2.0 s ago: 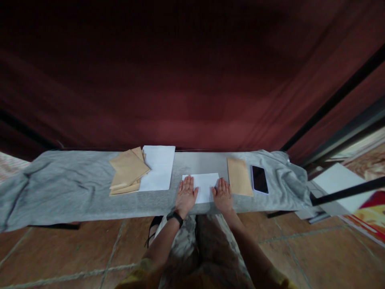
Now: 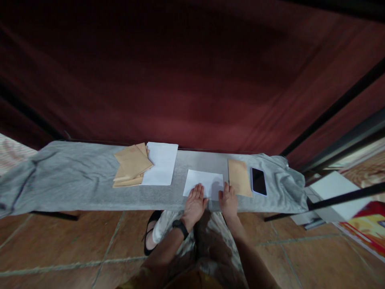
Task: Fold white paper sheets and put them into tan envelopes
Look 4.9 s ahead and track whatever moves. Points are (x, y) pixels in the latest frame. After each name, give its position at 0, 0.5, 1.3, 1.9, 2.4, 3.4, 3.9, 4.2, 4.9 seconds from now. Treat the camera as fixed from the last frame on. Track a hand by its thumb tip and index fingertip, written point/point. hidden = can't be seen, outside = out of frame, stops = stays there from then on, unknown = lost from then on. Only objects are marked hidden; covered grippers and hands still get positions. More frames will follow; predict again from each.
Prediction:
left hand: (205, 199)/(203, 187) (200, 193)/(197, 182) (202, 183)/(203, 173) (195, 182)/(193, 172) (191, 186)/(186, 178) (201, 195)/(199, 184) (208, 188)/(208, 178) (207, 190)/(208, 179) (201, 184)/(202, 173)
right hand: (221, 191)/(223, 184) (208, 196)/(212, 185) (209, 186)/(211, 180) (210, 184)/(215, 176) (211, 185)/(218, 177) (213, 202)/(219, 190) (213, 188)/(212, 183) (208, 184)/(205, 177) (208, 183)/(209, 175)

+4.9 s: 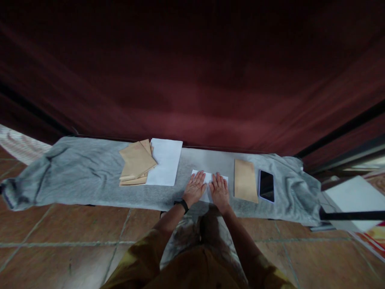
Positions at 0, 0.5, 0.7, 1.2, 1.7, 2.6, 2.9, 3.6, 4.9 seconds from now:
left hand: (205, 186)/(206, 175) (195, 184)/(193, 173) (194, 184)/(192, 173) (202, 196)/(205, 183) (200, 198)/(199, 185) (199, 200)/(200, 186) (202, 202)/(204, 189) (203, 192)/(204, 180) (196, 185)/(194, 174)
right hand: (212, 185)/(214, 176) (214, 187)/(221, 177) (215, 188)/(222, 178) (206, 198)/(209, 186) (212, 202)/(217, 190) (215, 205)/(220, 192) (211, 206)/(215, 193) (214, 194)/(217, 183) (217, 187)/(224, 178)

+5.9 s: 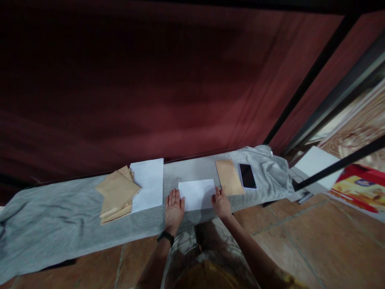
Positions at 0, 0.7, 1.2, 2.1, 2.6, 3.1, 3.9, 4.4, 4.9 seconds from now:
folded white paper sheet: (197, 195) (193, 198) (188, 193) (176, 183) (193, 199) stops
left hand: (182, 200)/(179, 191) (195, 212)/(192, 198) unknown
right hand: (215, 198)/(216, 189) (211, 195)/(212, 197) (209, 190)/(208, 190) (205, 194)/(205, 191) (209, 201)/(207, 196) (204, 197)/(205, 196) (196, 204)/(195, 194) (197, 214)/(196, 200) (205, 211)/(206, 198)

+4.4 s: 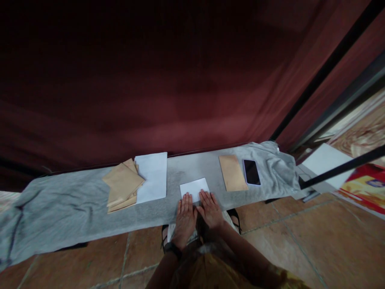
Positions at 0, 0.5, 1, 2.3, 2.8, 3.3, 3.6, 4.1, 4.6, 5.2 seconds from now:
left hand: (193, 210)/(191, 196) (191, 210)/(183, 198) (194, 208)/(189, 195) (187, 201)/(183, 190) (194, 198)/(192, 186) (192, 196)/(190, 185) (188, 195)/(184, 186) (187, 195)/(182, 186) (193, 196)/(194, 185) (190, 194)/(185, 185)
right hand: (199, 207)/(199, 194) (207, 205)/(208, 193) (206, 204)/(207, 192) (205, 196)/(206, 185) (200, 194)/(199, 184) (197, 194)/(197, 184) (201, 192)/(202, 182) (203, 190)/(205, 180) (193, 192)/(193, 184) (200, 190)/(202, 180)

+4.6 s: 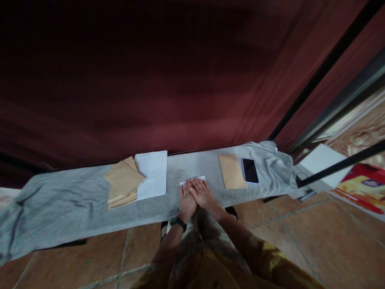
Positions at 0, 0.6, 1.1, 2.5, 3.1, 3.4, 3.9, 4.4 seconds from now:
left hand: (193, 194)/(193, 182) (190, 192)/(185, 182) (186, 194)/(180, 184) (190, 210)/(185, 197) (200, 208)/(197, 194) (198, 208)/(198, 195) (192, 208)/(191, 195) (187, 206)/(184, 193)
right hand: (192, 189)/(192, 181) (199, 188)/(202, 178) (203, 188)/(206, 177) (205, 202)/(207, 190) (206, 202)/(206, 190) (201, 200)/(201, 189) (199, 201)/(200, 189) (204, 198)/(205, 187)

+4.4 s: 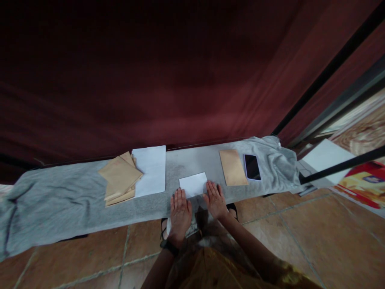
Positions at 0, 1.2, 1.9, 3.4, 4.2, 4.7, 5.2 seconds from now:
left hand: (187, 204)/(184, 190) (193, 191)/(185, 180) (197, 197)/(197, 185) (202, 209)/(199, 191) (191, 205)/(184, 191) (197, 193)/(191, 181) (191, 190)/(192, 177)
right hand: (204, 195)/(206, 184) (202, 185)/(205, 174) (200, 192)/(198, 183) (202, 202)/(200, 190) (207, 199)/(207, 187) (207, 197)/(206, 185) (192, 188)/(191, 178)

